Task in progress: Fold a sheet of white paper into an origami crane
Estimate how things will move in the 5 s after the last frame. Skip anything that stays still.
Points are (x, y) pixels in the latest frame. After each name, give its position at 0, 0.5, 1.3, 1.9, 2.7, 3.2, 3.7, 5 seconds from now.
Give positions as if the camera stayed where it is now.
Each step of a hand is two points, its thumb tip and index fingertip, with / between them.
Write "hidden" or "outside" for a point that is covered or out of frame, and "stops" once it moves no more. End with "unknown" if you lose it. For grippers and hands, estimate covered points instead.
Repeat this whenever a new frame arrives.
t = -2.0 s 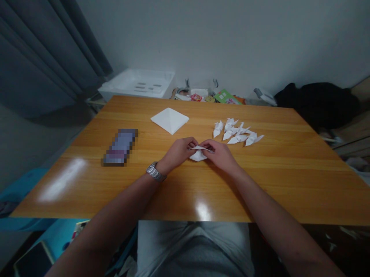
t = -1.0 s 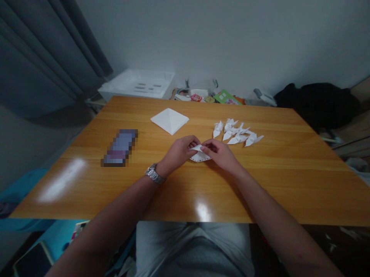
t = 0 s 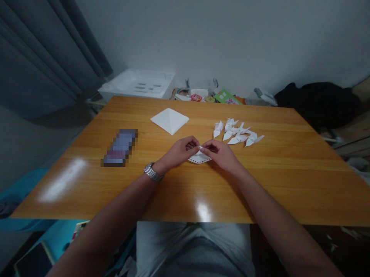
right hand: (201, 149)/(201, 149) (201, 150)/(201, 151) (205, 147)/(204, 148) (207, 143)/(207, 145) (206, 144)/(206, 147) (205, 146)/(204, 149) stops

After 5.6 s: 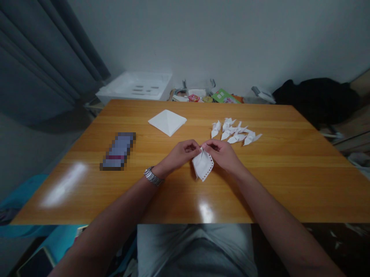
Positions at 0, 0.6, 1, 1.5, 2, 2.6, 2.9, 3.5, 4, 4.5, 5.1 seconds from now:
partly folded white paper with perforated edge: (203, 164) (204, 164) (202, 165) (203, 164) (204, 162) (205, 158) (205, 156) (203, 159) (204, 155) (201, 160) (203, 152)
left hand: (203, 151)/(200, 153) (203, 150)/(199, 151) (202, 149)/(199, 150) (203, 150)/(200, 151) (203, 150)/(200, 152) (205, 153)/(202, 153) (204, 153)/(201, 152) (202, 153)/(197, 155) (201, 151)/(197, 153) (201, 154)/(196, 156) (201, 154)/(200, 145)
right hand: (203, 146)/(201, 149) (202, 146)/(202, 148) (201, 147)/(202, 149) (202, 146)/(203, 149) (204, 144)/(204, 147) (205, 142)/(207, 146) (206, 141)/(207, 145) (202, 147)/(204, 149) (206, 142)/(209, 147) (201, 150)/(202, 151) (207, 143)/(207, 145)

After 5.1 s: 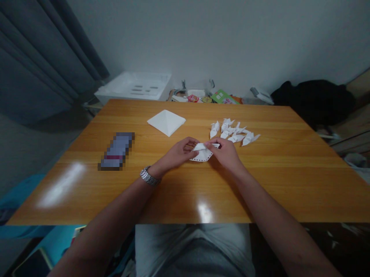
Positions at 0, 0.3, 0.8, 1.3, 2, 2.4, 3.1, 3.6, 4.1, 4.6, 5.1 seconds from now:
left hand: (200, 154)/(199, 145) (193, 148)/(196, 143) (193, 150)/(198, 147) (192, 149)/(198, 145) (196, 146)/(197, 147) (196, 146)/(199, 144) (198, 147)/(198, 148) (198, 148)/(198, 147) (198, 147)/(196, 147) (198, 145)/(196, 145) (193, 140)/(193, 149)
right hand: (205, 143)/(206, 145) (205, 142)/(207, 143) (201, 149)/(201, 150) (201, 149)/(202, 151) (200, 150)/(201, 151) (201, 150)/(201, 151) (201, 149)/(201, 152) (202, 148)/(201, 150) (202, 148)/(201, 149) (203, 146)/(203, 148) (204, 146)/(204, 148)

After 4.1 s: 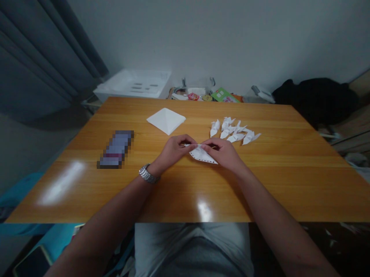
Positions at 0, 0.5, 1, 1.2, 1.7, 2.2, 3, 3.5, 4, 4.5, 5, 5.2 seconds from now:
left hand: (198, 146)/(196, 145) (197, 144)/(195, 143) (193, 139)/(193, 147) (193, 138)/(195, 147) (195, 145)/(194, 148) (197, 151)/(197, 150) (199, 152)/(197, 153) (197, 151)/(194, 151) (197, 151)/(192, 152) (196, 153)/(195, 151) (195, 155)/(197, 154) (196, 155)/(198, 151)
right hand: (202, 146)/(200, 148) (203, 144)/(203, 146) (204, 145)/(204, 147) (205, 144)/(204, 147) (203, 147)/(201, 149) (201, 150)/(199, 153) (201, 152)/(200, 155) (206, 149)/(205, 153) (208, 148)/(207, 152) (205, 149)/(203, 152) (207, 147)/(206, 151) (207, 147)/(206, 150)

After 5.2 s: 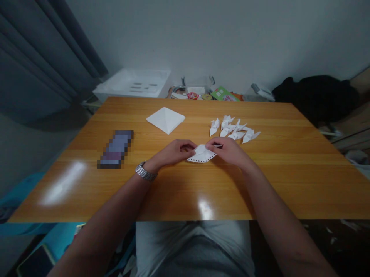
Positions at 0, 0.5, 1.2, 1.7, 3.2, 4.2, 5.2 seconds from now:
partly folded white paper with perforated edge: (201, 154) (200, 159) (199, 156) (199, 146) (198, 152) (199, 155) (198, 151)
left hand: (196, 153)/(198, 150) (200, 152)/(199, 152) (197, 150)/(195, 150) (194, 145)/(191, 144) (195, 147)/(196, 147) (197, 151)/(198, 152) (193, 145)/(195, 145)
right hand: (207, 146)/(206, 149) (203, 151)/(201, 153) (208, 147)/(206, 149) (207, 141)/(205, 140) (201, 149)/(199, 150) (202, 150)/(202, 154) (203, 147)/(201, 147)

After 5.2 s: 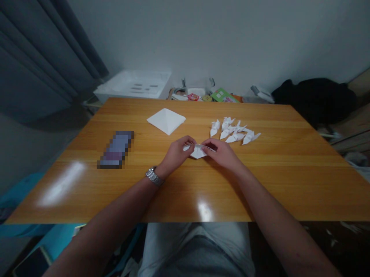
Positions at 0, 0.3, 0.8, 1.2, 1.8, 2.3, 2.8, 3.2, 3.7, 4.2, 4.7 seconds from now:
partly folded white paper with perforated edge: (198, 152) (199, 151) (200, 150) (200, 150) (200, 150) (199, 149) (199, 148) (197, 146) stops
left hand: (194, 146)/(195, 146) (196, 146)/(198, 144) (199, 147)/(198, 144) (200, 149)/(199, 146) (200, 146)/(199, 146) (200, 145)/(198, 147) (203, 150)/(199, 147) (201, 146)/(196, 145) (199, 143)/(194, 143) stops
right hand: (203, 148)/(201, 148) (204, 146)/(202, 147) (203, 147)/(202, 145) (204, 143)/(203, 146) (201, 149)/(201, 145) (202, 147)/(203, 144) (203, 145)/(203, 142) (205, 141)/(206, 139) (206, 140)/(208, 141) (209, 137)/(208, 139) (209, 138)/(209, 140)

